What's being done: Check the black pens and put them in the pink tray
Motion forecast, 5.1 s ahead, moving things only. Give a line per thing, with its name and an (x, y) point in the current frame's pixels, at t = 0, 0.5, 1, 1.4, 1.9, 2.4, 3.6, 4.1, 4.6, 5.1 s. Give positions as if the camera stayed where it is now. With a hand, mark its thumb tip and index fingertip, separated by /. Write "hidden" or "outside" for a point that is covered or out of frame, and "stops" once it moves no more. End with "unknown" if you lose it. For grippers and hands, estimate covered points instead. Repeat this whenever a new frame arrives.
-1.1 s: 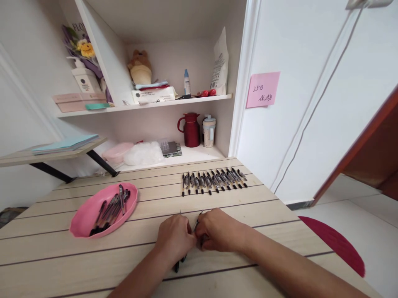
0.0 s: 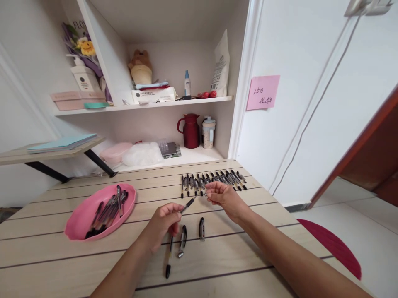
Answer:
black and clear pen cap: (202, 228) (202, 228) (202, 228) (202, 228) (202, 228) (202, 228) (197, 213) (204, 193) (202, 194) (192, 206)
small silver pen tip: (206, 195) (204, 195) (202, 202) (201, 201) (202, 201) (201, 203) (194, 195) hidden hidden hidden
left hand: (182, 216)/(183, 210) (185, 219)/(187, 214) (187, 220)/(190, 214) (186, 219)/(191, 212) (186, 219)/(192, 211) (184, 220)/(192, 214) (176, 214)/(181, 205) (181, 217)/(186, 208) (183, 217)/(187, 209) (182, 221)/(189, 217)
right hand: (207, 196)/(206, 188) (205, 200)/(203, 189) (201, 204)/(200, 194) (200, 199)/(203, 203) (203, 197)/(202, 200) (201, 201)/(203, 206) (200, 221)/(199, 209) (208, 190)/(210, 188) (206, 193)/(207, 190) (197, 201)/(200, 205)

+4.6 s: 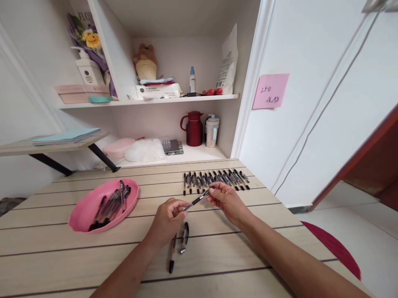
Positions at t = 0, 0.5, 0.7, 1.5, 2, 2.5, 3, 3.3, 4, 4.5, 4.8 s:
black gel pen: (188, 206) (190, 210) (190, 209) (190, 213) (189, 211) (105, 194) hidden hidden hidden hidden hidden
black gel pen: (173, 248) (173, 248) (173, 248) (173, 248) (173, 248) (173, 248) (173, 248) (173, 248) (169, 244) (187, 213) (187, 213)
black and clear pen cap: (210, 190) (200, 203) (199, 202) (201, 206) (200, 207) (109, 189) hidden hidden hidden hidden hidden
small silver pen tip: (183, 251) (183, 251) (183, 251) (183, 251) (183, 251) (183, 251) (183, 251) (183, 251) (192, 220) (198, 201) (198, 207)
left hand: (186, 214)/(190, 206) (185, 217)/(192, 214) (185, 216)/(191, 212) (188, 219)/(189, 217) (184, 216)/(189, 215) (106, 198)/(108, 205) (122, 204)/(122, 205) (119, 203)/(118, 207) (176, 225)/(173, 230) (185, 219)/(183, 219) (184, 219)/(184, 218)
right hand: (210, 191)/(210, 188) (201, 199)/(203, 202) (201, 197)/(202, 202) (200, 209)/(197, 209) (198, 207)/(195, 205) (197, 212)/(194, 202) (197, 214)/(193, 206) (198, 213)/(193, 208) (184, 256)/(185, 260) (200, 202)/(199, 201) (199, 206)/(197, 204)

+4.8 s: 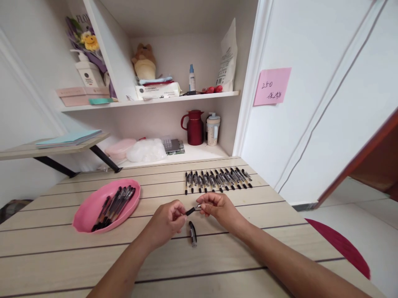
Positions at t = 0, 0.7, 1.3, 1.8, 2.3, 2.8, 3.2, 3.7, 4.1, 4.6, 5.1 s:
black gel pen: (187, 214) (188, 213) (188, 214) (188, 214) (186, 212) (185, 213) (175, 202) (180, 205) (186, 208) (189, 213) (189, 212)
black and clear pen cap: (193, 233) (193, 233) (193, 233) (193, 233) (193, 233) (193, 233) (193, 233) (203, 201) (205, 194) (198, 207) (197, 209)
small silver pen tip: (199, 206) (201, 208) (202, 208) (202, 208) (199, 207) (199, 209) (187, 195) (192, 196) hidden hidden hidden
left hand: (186, 218)/(185, 218) (187, 216)/(190, 217) (188, 217)/(190, 217) (187, 216)/(190, 217) (183, 214)/(186, 215) (182, 216)/(186, 216) (175, 207)/(176, 206) (182, 211)/(181, 207) (186, 215)/(185, 211) (189, 217)/(191, 214) (186, 217)/(191, 219)
right hand: (200, 205)/(198, 203) (199, 204)/(204, 214) (200, 205)/(207, 216) (200, 205)/(205, 216) (200, 204)/(203, 214) (200, 211)/(198, 211) (197, 217)/(198, 216) (204, 202)/(205, 203) (206, 194)/(208, 191) (197, 206)/(198, 204) (196, 209)/(197, 208)

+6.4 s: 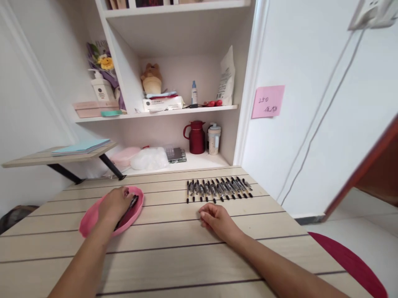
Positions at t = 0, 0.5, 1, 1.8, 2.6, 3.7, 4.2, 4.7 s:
black gel pen: (245, 188) (250, 186) (240, 177) (188, 177) (210, 184) stops
small silver pen tip: hidden hidden hidden hidden (224, 168) (218, 175) stops
left hand: (134, 193)/(131, 193) (205, 212)/(208, 211) (215, 206)/(216, 205) (189, 176)/(192, 179) (211, 187)/(213, 193) stops
right hand: (201, 213)/(202, 217) (253, 187)/(256, 193) (245, 186)/(245, 191) (254, 186)/(255, 184) (225, 168)/(226, 166) (219, 173)/(219, 176) stops

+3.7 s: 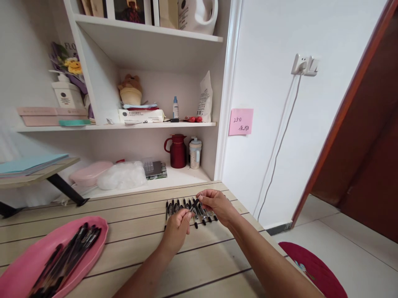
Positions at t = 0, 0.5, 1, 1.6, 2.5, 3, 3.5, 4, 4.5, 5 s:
black and clear pen cap: hidden hidden hidden (226, 200) (226, 200) (227, 200) (216, 189) (201, 197) (197, 202) (197, 200)
left hand: (191, 214)/(195, 219) (192, 214)/(196, 219) (191, 214)/(195, 218) (192, 214)/(195, 219) (191, 215)/(194, 220) (193, 217)/(195, 222) (192, 218)/(195, 223) (191, 216)/(194, 220) (191, 217)/(193, 224) (190, 214)/(194, 208)
right hand: (199, 196)/(200, 199) (199, 196)/(200, 200) (199, 198)/(201, 200) (200, 202)/(200, 201) (219, 190)/(218, 192) (232, 203)/(230, 201) (217, 193)/(216, 188) (202, 196)/(205, 191) (195, 203)/(195, 199) (197, 199)/(196, 192)

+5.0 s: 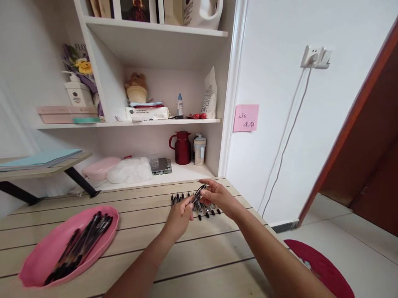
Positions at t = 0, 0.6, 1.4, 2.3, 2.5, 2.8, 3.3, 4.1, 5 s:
black gel pen: (192, 202) (82, 228) hidden hidden hidden hidden hidden hidden hidden
black and clear pen cap: (199, 192) (90, 216) hidden hidden hidden hidden hidden hidden hidden
black gel pen: hidden (223, 207) (225, 202) (175, 216) (170, 224) (172, 224) (177, 224) (186, 222) (186, 217)
small silver pen tip: hidden hidden hidden hidden hidden hidden (230, 200) (194, 200) (192, 203)
left hand: (192, 206)/(197, 201) (83, 227)/(91, 227) (168, 229)/(172, 222) (178, 210)/(180, 210) (173, 218)/(175, 219) (175, 219)/(177, 221) (180, 219)/(184, 224) (191, 226)/(194, 234) (189, 223)/(192, 226)
right hand: (200, 192)/(198, 186) (213, 181)/(211, 182) (230, 208)/(231, 210) (189, 228)/(190, 231) (211, 202)/(211, 204) (229, 200)/(228, 197) (234, 203)/(231, 200) (195, 201)/(196, 201) (192, 204)/(193, 205)

